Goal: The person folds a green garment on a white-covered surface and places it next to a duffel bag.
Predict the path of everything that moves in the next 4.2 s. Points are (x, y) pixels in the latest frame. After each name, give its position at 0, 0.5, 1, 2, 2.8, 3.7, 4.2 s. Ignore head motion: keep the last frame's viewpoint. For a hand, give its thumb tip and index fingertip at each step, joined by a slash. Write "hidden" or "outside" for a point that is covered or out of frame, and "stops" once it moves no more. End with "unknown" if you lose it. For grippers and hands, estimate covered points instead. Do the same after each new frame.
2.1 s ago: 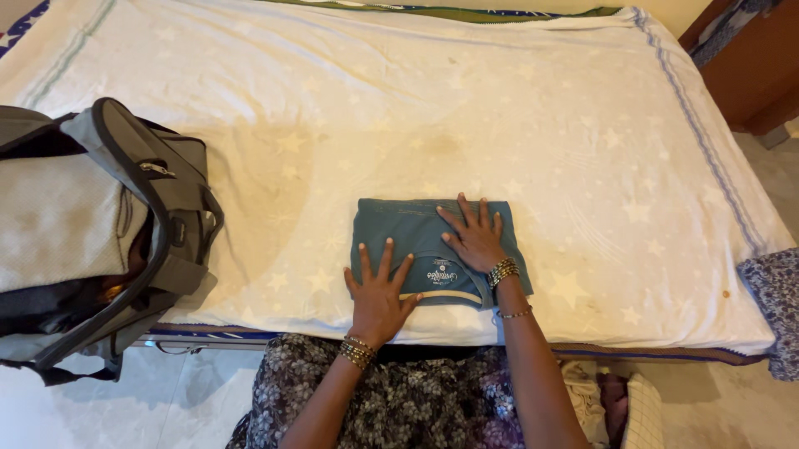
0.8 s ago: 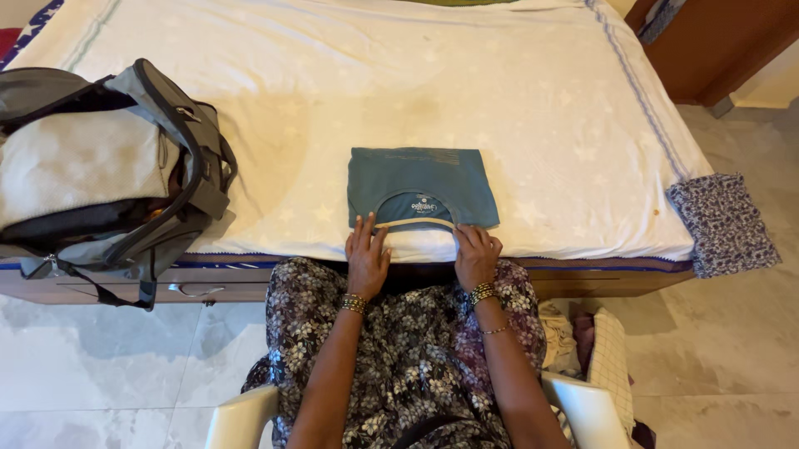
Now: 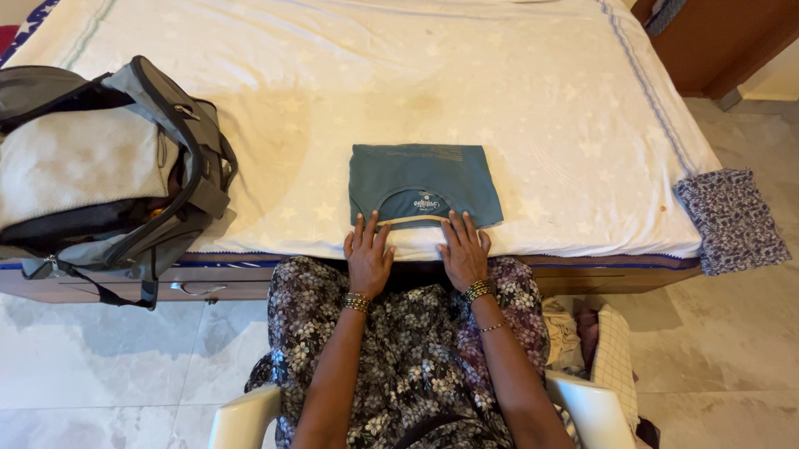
left hand: (392, 247)/(387, 223) (389, 246)/(388, 223) (389, 245)/(388, 224) (361, 234)/(355, 211) (360, 220)/(354, 218) (360, 232)/(366, 214) (362, 228)/(363, 209)
right hand: (439, 242)/(445, 219) (440, 243)/(447, 219) (466, 229)/(484, 211) (495, 232)/(497, 217) (494, 229)/(494, 214) (495, 229)/(495, 214) (495, 225)/(489, 211)

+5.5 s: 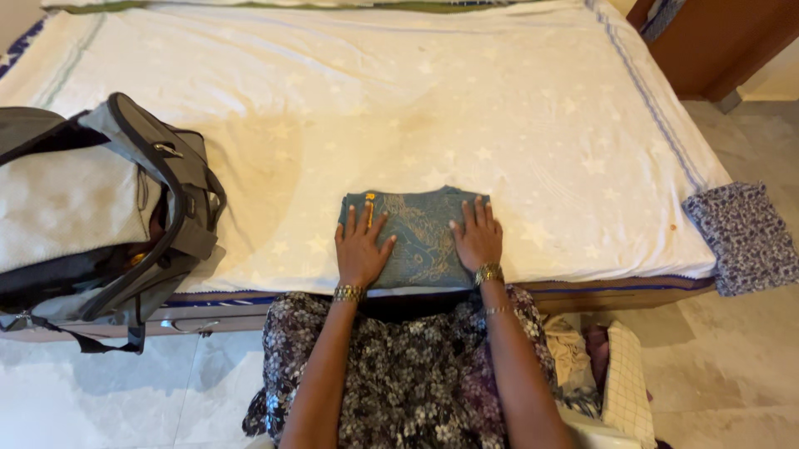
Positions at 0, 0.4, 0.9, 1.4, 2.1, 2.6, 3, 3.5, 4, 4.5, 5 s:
left hand: (394, 240)/(384, 215) (388, 235)/(379, 214) (359, 209)/(349, 191) (345, 200)/(348, 194) (415, 234)/(405, 210) (415, 244)/(404, 219) (395, 273)/(385, 243) (391, 279)/(376, 250) (396, 281)/(376, 248) (413, 284)/(392, 251) (416, 285)/(410, 253)
right hand: (451, 224)/(465, 203) (490, 214)/(492, 204) (478, 216)/(488, 214) (474, 206)/(482, 204) (410, 231)/(416, 208) (415, 233)/(429, 210) (445, 257)/(460, 231) (456, 231)/(472, 210) (468, 223)/(483, 204) (431, 281)/(442, 250) (412, 288)/(418, 257)

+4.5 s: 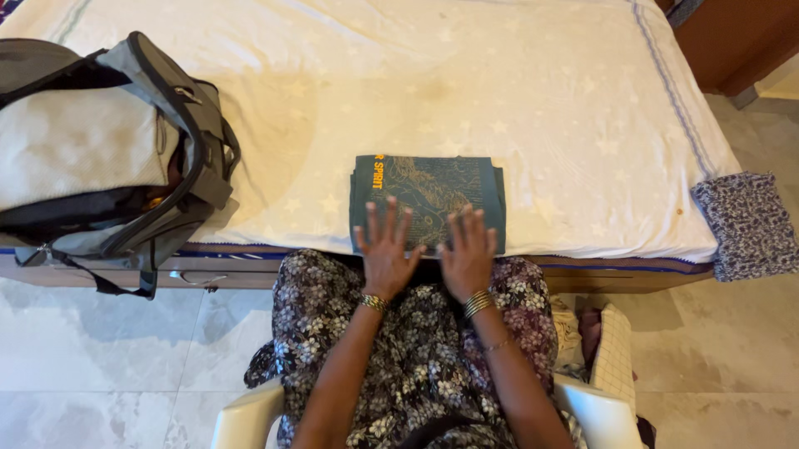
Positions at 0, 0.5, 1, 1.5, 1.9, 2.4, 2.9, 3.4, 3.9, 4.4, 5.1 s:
left hand: (423, 245)/(403, 211) (425, 247)/(421, 215) (406, 236)/(387, 203) (404, 232)/(387, 202) (434, 256)/(432, 223) (432, 256)/(432, 223) (432, 257)/(430, 224) (409, 238)/(403, 207) (394, 228)/(376, 203) (393, 228)/(375, 202) (367, 170)/(337, 147)
right hand: (441, 243)/(455, 213) (420, 250)/(428, 220) (438, 248)/(461, 213) (475, 230)/(497, 211) (458, 230)/(473, 207) (467, 224)/(486, 205) (455, 218)/(460, 196) (486, 216)/(500, 201) (490, 216)/(501, 207) (486, 196)/(499, 180) (476, 168)/(489, 152)

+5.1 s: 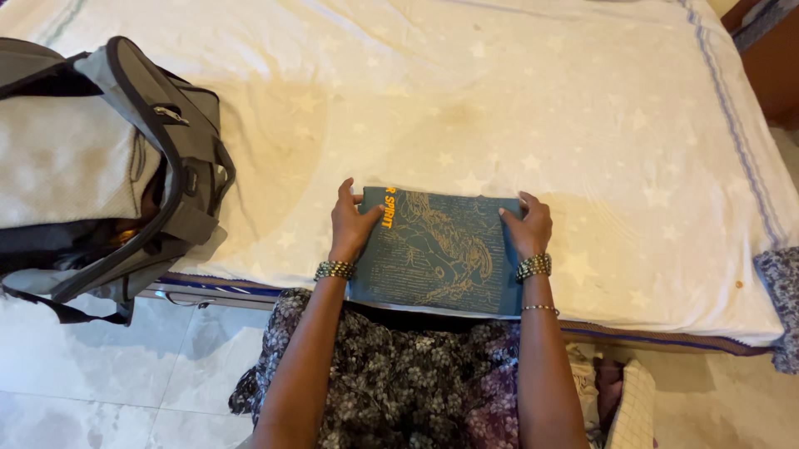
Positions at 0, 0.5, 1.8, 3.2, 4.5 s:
folded teal-green T-shirt: (438, 251) (467, 187) (439, 223) stops
left hand: (380, 208)/(349, 179) (369, 199)/(359, 170) (398, 287)/(397, 259) (423, 305)/(421, 268) (435, 311)/(435, 271)
right hand: (503, 211)/(519, 194) (579, 219)/(591, 205) (487, 285)/(487, 266) (446, 286)/(450, 269) (421, 285)/(436, 249)

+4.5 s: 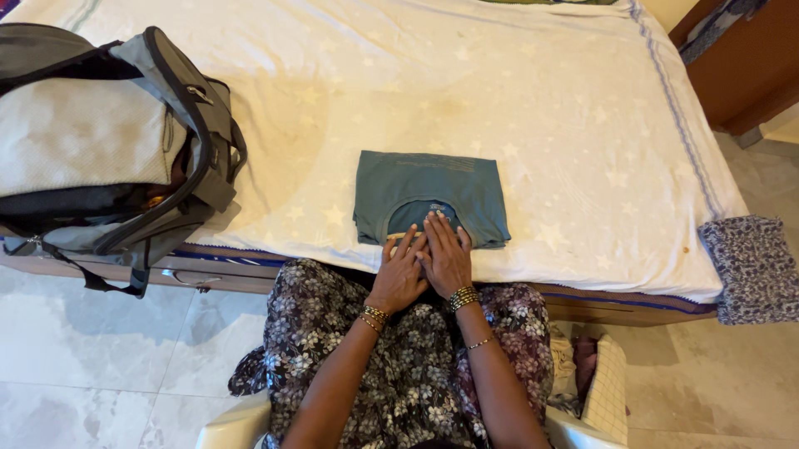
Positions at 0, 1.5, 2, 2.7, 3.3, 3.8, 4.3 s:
left hand: (429, 276)/(428, 239) (449, 237)/(433, 207) (446, 251)/(440, 221) (447, 251)/(439, 224) (473, 262)/(456, 220) (470, 265)/(454, 224) (476, 252)/(473, 231)
right hand: (416, 250)/(429, 219) (437, 251)/(449, 224) (440, 249)/(447, 225) (438, 249)/(445, 226) (433, 271)/(452, 236) (443, 270)/(449, 242) (514, 244)/(518, 234)

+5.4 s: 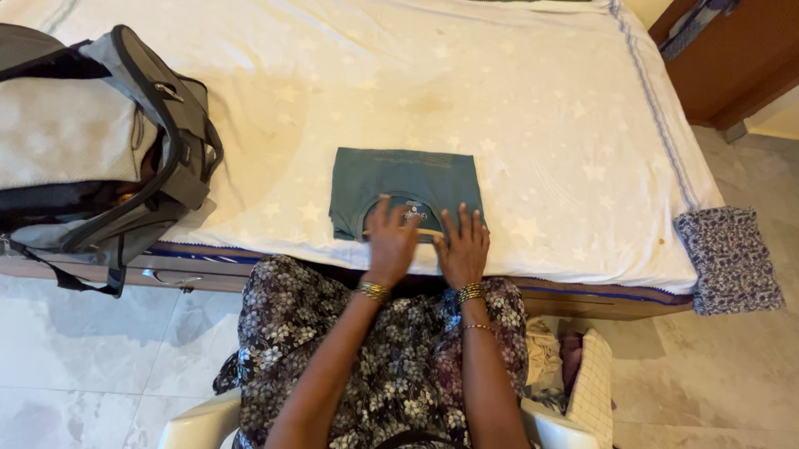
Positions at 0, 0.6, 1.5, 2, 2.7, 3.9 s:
left hand: (414, 230)/(418, 216) (377, 252)/(370, 220) (373, 245)/(358, 214) (377, 249)/(358, 216) (379, 252)/(360, 220) (374, 256)/(362, 223)
right hand: (434, 235)/(444, 209) (428, 246)/(439, 220) (419, 231)/(436, 202) (407, 237)/(422, 210) (407, 234)/(417, 212) (375, 251)/(375, 221)

